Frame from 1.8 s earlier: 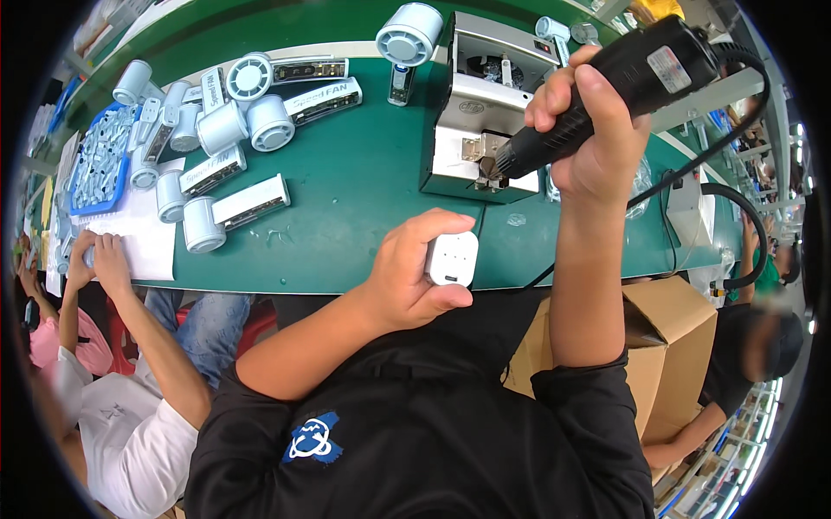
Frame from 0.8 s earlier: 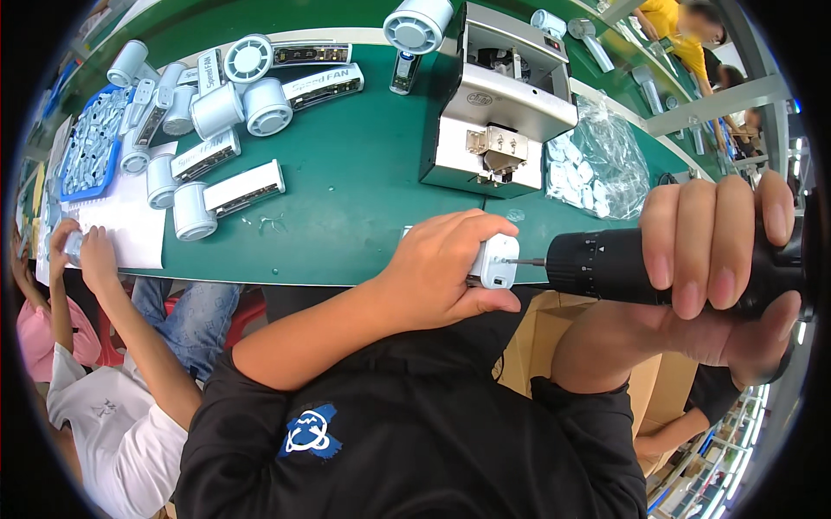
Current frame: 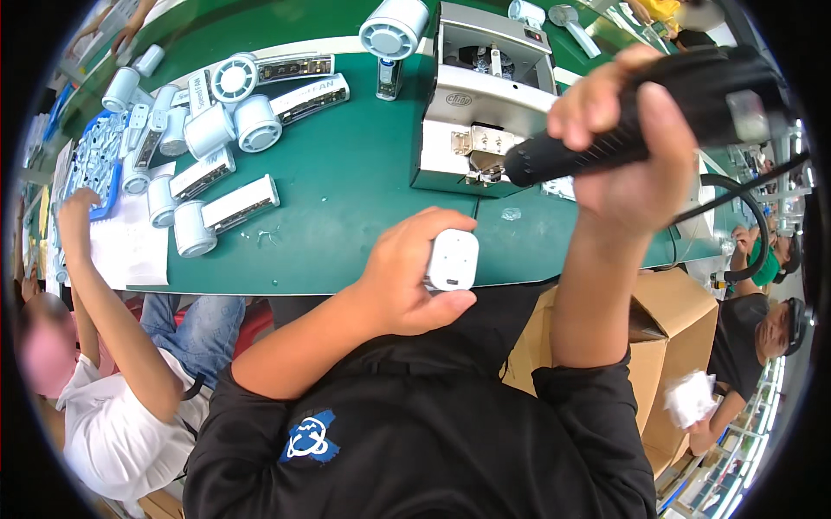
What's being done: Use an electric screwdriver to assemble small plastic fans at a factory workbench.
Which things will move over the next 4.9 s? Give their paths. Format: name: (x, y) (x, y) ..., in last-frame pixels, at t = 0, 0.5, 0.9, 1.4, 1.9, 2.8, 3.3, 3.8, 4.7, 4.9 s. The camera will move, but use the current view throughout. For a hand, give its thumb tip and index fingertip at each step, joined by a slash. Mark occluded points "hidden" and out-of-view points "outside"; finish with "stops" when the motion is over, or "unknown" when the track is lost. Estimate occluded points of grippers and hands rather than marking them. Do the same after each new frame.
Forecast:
black electric screwdriver: (643, 119) (609, 110) (657, 238) (639, 240) (681, 229) (666, 187) (612, 71) stops
light blue handheld fan: (448, 261) (450, 263) (466, 264) (470, 268) (464, 259) (138, 144) hidden hidden hidden (169, 155)
light blue handheld fan: (526, 14) (526, 14) (526, 14) (526, 14) (526, 14) (526, 14) (526, 14) (537, 27) outside hidden
left hand: (476, 298)/(471, 226) (472, 297)/(460, 223) (489, 300)/(479, 228) (491, 305)/(483, 232) (493, 302)/(486, 224) (191, 118)/(168, 102) outside (468, 15)/(469, 21) outside unknown
right hand: (674, 115)/(635, 52) (615, 112)/(573, 64) (786, 357)/(786, 164) (770, 344)/(761, 147) (787, 322)/(778, 192) (618, 232)/(620, 118) (555, 345)/(663, 342) (592, 168)/(588, 157) (578, 157)/(585, 140) (582, 151)/(583, 140)

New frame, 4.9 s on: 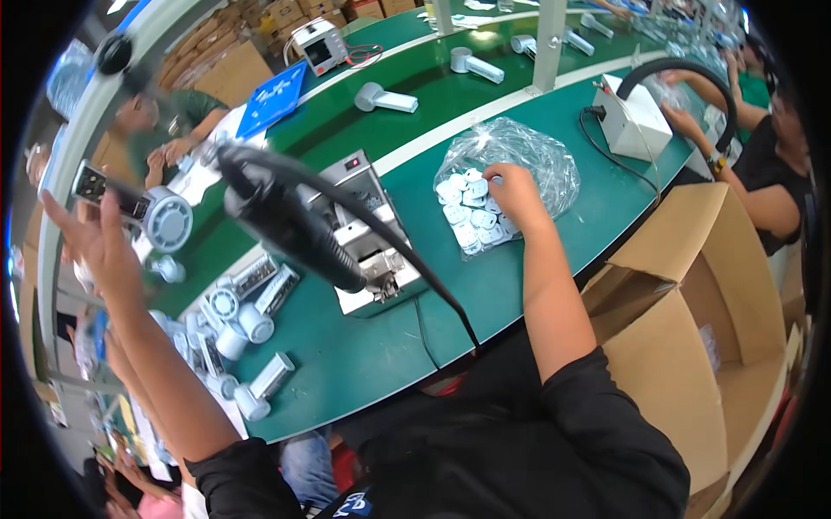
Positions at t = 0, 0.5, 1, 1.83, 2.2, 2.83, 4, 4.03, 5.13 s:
black electric screwdriver: (293, 234) (293, 234) (293, 234) (342, 216) (351, 215) (266, 372) (365, 317) (383, 312) (416, 232)
light blue handheld fan: (136, 208) (324, 368) (339, 387) (359, 361) (365, 359) (377, 355) (387, 350) (386, 351) (396, 347)
small plastic end cap: (495, 182) (560, 199) (334, 375) (362, 357) (367, 356) (377, 353) (387, 348) stops
left hand: (106, 198)/(65, 185) (347, 377)/(318, 323) (342, 396)/(351, 340) (373, 380)/(354, 325) (383, 381)/(363, 328) (398, 373)/(367, 328) (408, 369)/(377, 328) (407, 369)/(376, 328) (414, 372)/(382, 328)
right hand: (488, 184)/(483, 174) (554, 209)/(556, 194) (363, 389)/(342, 384) (324, 213)/(318, 188) (323, 239)/(320, 215) (304, 399)/(239, 318) (324, 345)/(269, 240) (334, 311)/(294, 209) (322, 272)/(261, 220)

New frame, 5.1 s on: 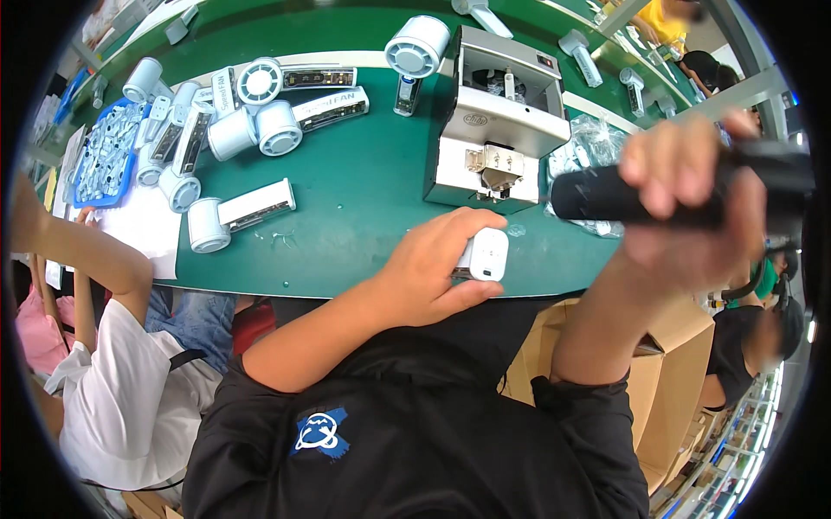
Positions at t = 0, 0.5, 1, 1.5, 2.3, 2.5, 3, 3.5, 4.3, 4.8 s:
black electric screwdriver: (675, 191) (602, 109) (680, 225) (654, 201) (663, 214) (671, 228) (650, 138) (621, 101) stops
light blue handheld fan: (480, 254) (451, 253) (473, 257) (474, 253) (120, 145) (140, 161) (144, 183) stops
light blue handheld fan: (480, 14) (480, 14) (480, 14) (480, 14) (480, 14) (480, 14) (480, 14) (487, 6) hidden (416, 233)
small plastic end cap: (488, 254) (458, 250) (483, 255) (483, 251) (119, 134) hidden hidden hidden hidden hidden
small plastic end cap: hidden hidden hidden hidden hidden hidden hidden hidden (725, 279) (446, 237)
left hand: (493, 292)/(496, 227) (469, 291)/(466, 221) (493, 295)/(481, 226) (490, 293)/(479, 224) (133, 133)/(108, 137) (157, 156)/(135, 150) outside (423, 16)/(460, 16) outside (457, 250)/(438, 189)
right hand: (752, 203)/(729, 109) (566, 96)/(563, 73) (783, 261)/(766, 151) (742, 236)/(715, 119) (682, 227)/(666, 131) (684, 245)/(659, 142) (515, 208)/(551, 148) (625, 200)/(624, 191) (736, 291)/(744, 265) (433, 263)/(454, 210)

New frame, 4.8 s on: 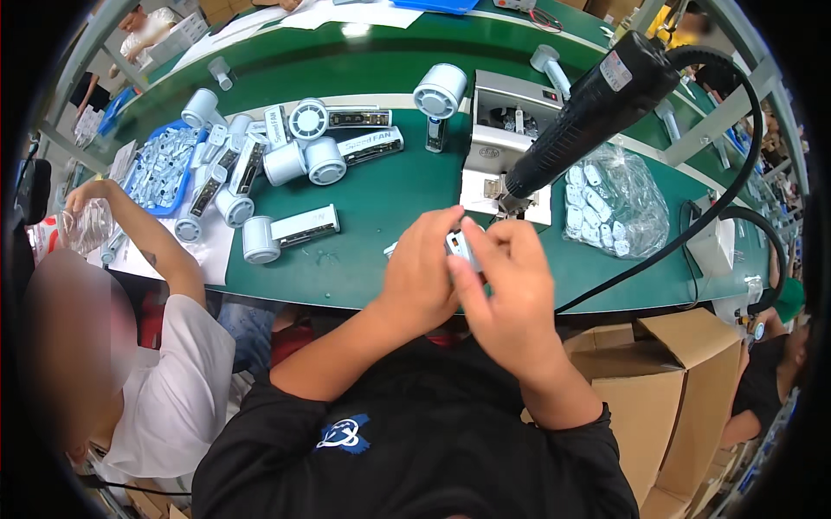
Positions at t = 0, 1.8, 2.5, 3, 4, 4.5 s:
black electric screwdriver: (587, 117) (659, 114) (604, 142) (646, 217) (633, 150) (634, 181)
light blue handheld fan: (441, 250) (467, 255) (458, 255) (477, 258) (461, 257) (470, 259)
small plastic end cap: (462, 249) (472, 255) (461, 254) (485, 257) (465, 256) (476, 258)
left hand: (477, 265)/(457, 211) (482, 291)/(478, 221) (472, 292)/(467, 220) (496, 291)/(487, 228) (483, 286)/(471, 228) (490, 295)/(477, 228)
right hand: (452, 271)/(468, 226) (720, 108)/(693, 79) (672, 142)/(564, 99) (776, 273)/(684, 107) (710, 174)/(594, 96) (705, 186)/(579, 119)

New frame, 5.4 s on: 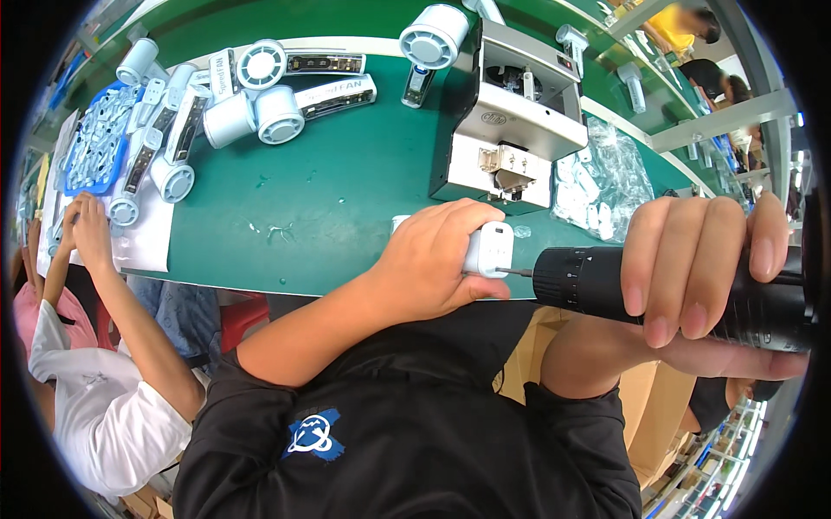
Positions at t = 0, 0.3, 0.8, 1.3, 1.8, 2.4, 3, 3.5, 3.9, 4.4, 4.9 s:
black electric screwdriver: (675, 288) (713, 278) (652, 213) (644, 236) (644, 180) (619, 95) (619, 95) (619, 95) (619, 95) (619, 95) (647, 134)
light blue handheld fan: (475, 248) (478, 237) (257, 168) (183, 130) (198, 147) stops
light blue handheld fan: (484, 9) (484, 9) (484, 9) (484, 9) (484, 9) (446, 3) outside (393, 219) (413, 253) (414, 243) (443, 256)
small plastic end cap: (495, 249) (502, 243) (287, 126) hidden hidden hidden hidden hidden hidden hidden hidden
small plastic end cap: hidden hidden hidden hidden hidden hidden hidden (487, 348) (471, 220) (421, 255) (456, 264)
left hand: (503, 297)/(492, 217) (503, 291)/(494, 207) (308, 150)/(253, 112) (203, 99)/(156, 111) (281, 37)/(249, 3) (425, 16)/(431, 25) unknown
right hand: (766, 408)/(771, 251) (767, 371)/(771, 226) (729, 255)/(662, 138) (717, 281)/(649, 146) (551, 211)/(611, 167) (629, 302)/(630, 295) (634, 189)/(632, 184) (516, 332)/(511, 328) (468, 243)/(466, 189) (565, 192)/(625, 164) (649, 96)/(630, 79)

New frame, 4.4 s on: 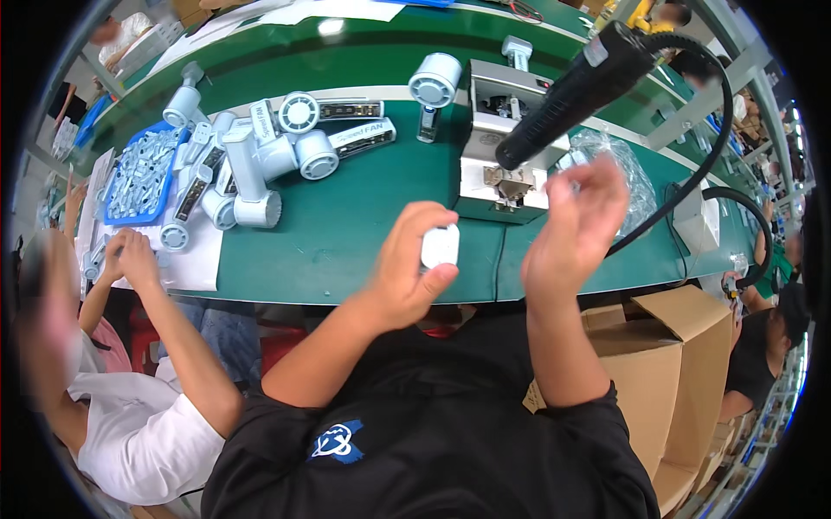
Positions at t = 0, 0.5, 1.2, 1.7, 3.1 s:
black electric screwdriver: (574, 96) (597, 119) (671, 198) (625, 201) (623, 237)
light blue handheld fan: (436, 248) (464, 258) (481, 257) stops
small plastic end cap: (440, 247) (470, 255) (487, 256) stops
left hand: (457, 272)/(447, 213) (489, 288)/(472, 228) (507, 288)/(484, 227) (518, 288)/(498, 228) (507, 301)/(485, 224)
right hand: (542, 179)/(589, 148) (588, 89)/(576, 81) (754, 195)/(697, 106) (750, 235)/(667, 112) (745, 290)/(708, 154)

